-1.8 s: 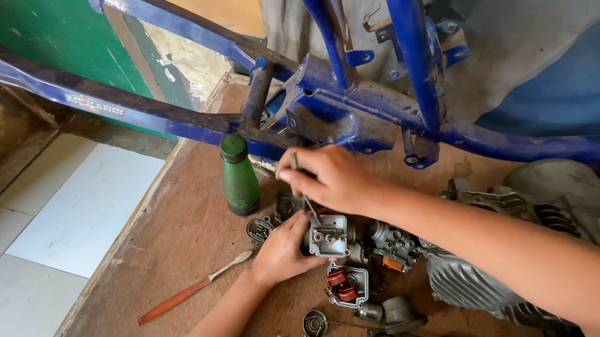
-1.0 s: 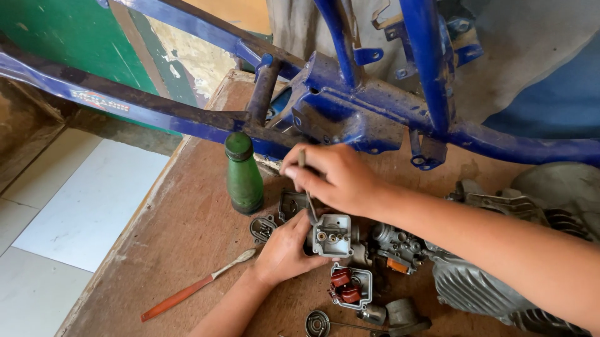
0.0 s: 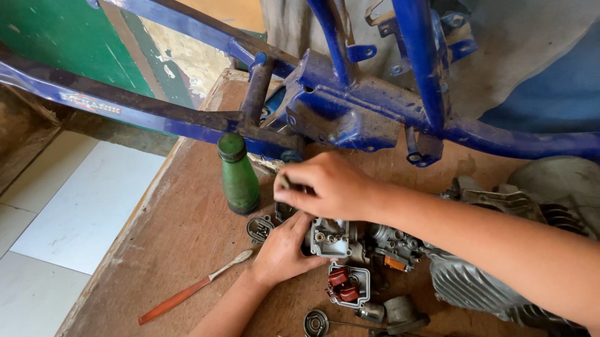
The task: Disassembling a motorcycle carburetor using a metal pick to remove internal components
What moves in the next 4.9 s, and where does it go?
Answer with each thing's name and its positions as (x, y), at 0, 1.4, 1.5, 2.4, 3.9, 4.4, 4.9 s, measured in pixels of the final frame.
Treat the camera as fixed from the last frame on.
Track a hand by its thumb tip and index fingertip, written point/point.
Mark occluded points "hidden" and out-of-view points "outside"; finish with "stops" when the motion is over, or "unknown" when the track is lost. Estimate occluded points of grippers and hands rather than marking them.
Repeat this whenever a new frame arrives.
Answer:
thin metal pick: (300, 189) (301, 183) (299, 186) (296, 203) (299, 194) (297, 193) (296, 188)
left hand: (328, 259)/(315, 210) (330, 258)/(320, 210) (329, 258)/(315, 208) (325, 256)/(312, 218) (326, 255)/(311, 223) (326, 257)/(315, 215) (332, 262)/(314, 220)
right hand: (280, 196)/(284, 196) (283, 190)/(284, 186) (280, 196)/(279, 193) (276, 213)/(274, 209) (283, 206)/(278, 213) (275, 204)/(278, 208) (279, 191)/(283, 199)

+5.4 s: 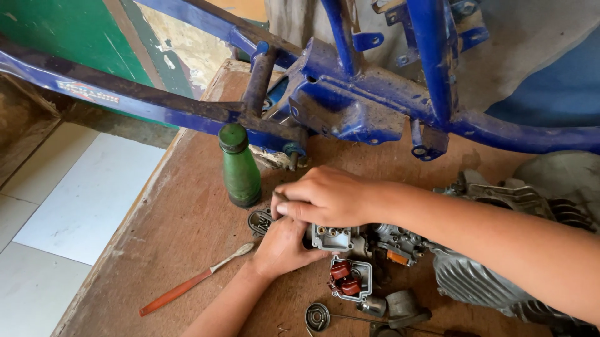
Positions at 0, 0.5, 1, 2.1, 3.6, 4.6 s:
thin metal pick: (292, 202) (295, 192) (299, 184) (295, 189) (297, 183) (293, 187)
left hand: (330, 257)/(313, 224) (328, 257)/(311, 228) (335, 257)/(315, 219) (331, 256)/(311, 226) (333, 258)/(318, 212) (332, 259)/(315, 214)
right hand: (282, 206)/(295, 219) (282, 195)/(284, 216) (286, 182)/(282, 197) (283, 197)/(293, 215) (290, 184)/(305, 198) (285, 195)/(287, 203)

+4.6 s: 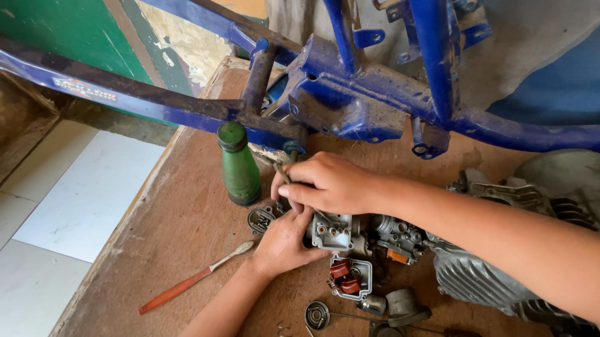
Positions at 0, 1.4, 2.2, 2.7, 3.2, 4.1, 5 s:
thin metal pick: (291, 184) (290, 196) (290, 194) (289, 191) (287, 198) (292, 188) (293, 189)
right hand: (282, 192)/(285, 201) (279, 205)/(299, 208) (277, 204)/(292, 209) (275, 202)/(270, 198) (275, 210)/(299, 210) (286, 198)/(307, 199) (283, 200)/(299, 203)

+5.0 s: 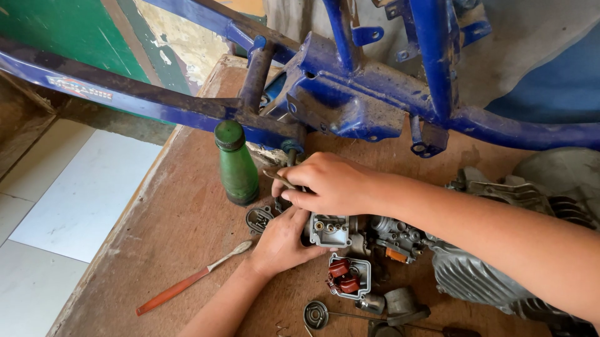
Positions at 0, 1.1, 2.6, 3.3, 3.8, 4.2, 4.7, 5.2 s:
thin metal pick: (293, 188) (293, 190) (288, 209) (295, 220) (295, 217) (293, 215) (289, 220) (294, 220)
left hand: (330, 253)/(313, 212) (328, 252)/(312, 215) (332, 247)/(314, 222) (328, 245)/(315, 222) (328, 251)/(316, 224) (332, 251)/(320, 231) (336, 253)/(320, 220) (325, 252)/(312, 223)
right hand: (283, 199)/(300, 202) (288, 197)/(292, 205) (277, 215)/(276, 226) (282, 221)/(285, 227) (285, 226)/(286, 225) (285, 222)/(291, 225) (288, 230)/(300, 227) (294, 228)/(309, 228)

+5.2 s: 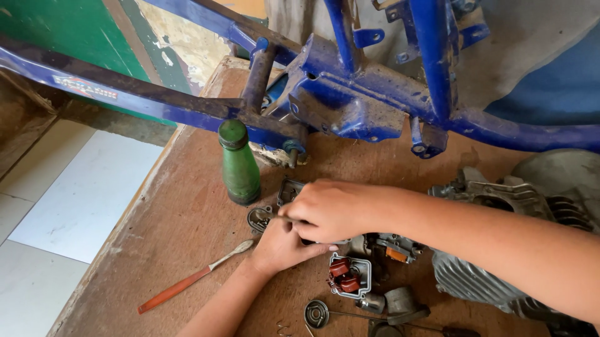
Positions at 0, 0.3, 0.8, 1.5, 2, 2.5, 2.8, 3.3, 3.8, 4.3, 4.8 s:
thin metal pick: (295, 221) (293, 223) (291, 223) (290, 229) (288, 243) (285, 223) (293, 228) (296, 226) (293, 215) (292, 224) (293, 222)
right hand: (296, 229)/(311, 229) (299, 235)/(300, 236) (292, 232)/(298, 232) (292, 236)/(289, 245) (296, 244)/(292, 254) (288, 229)/(293, 229) (288, 247)/(304, 232) (295, 241)/(313, 234) (288, 223)/(283, 224) (296, 236)/(294, 231) (293, 231)/(287, 226)

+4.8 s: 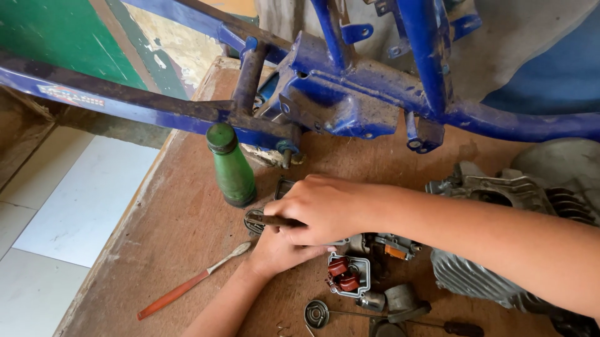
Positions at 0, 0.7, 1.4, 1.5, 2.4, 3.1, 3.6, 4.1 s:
thin metal pick: (288, 223) (289, 235) (285, 219) (289, 234) (283, 237) (280, 226) (277, 231) (282, 232)
left hand: (328, 254)/(315, 228) (329, 237)/(315, 213) (329, 246)/(314, 227) (330, 246)/(316, 228) (331, 245)/(317, 223) (329, 244)/(317, 221) (329, 247)/(317, 224) (329, 251)/(315, 227)
right hand: (289, 232)/(282, 227) (295, 247)/(291, 249) (282, 232)/(279, 231) (292, 243)/(293, 247) (284, 249)/(288, 247) (276, 237)/(291, 229) (285, 241)/(294, 235) (289, 239)/(292, 242)

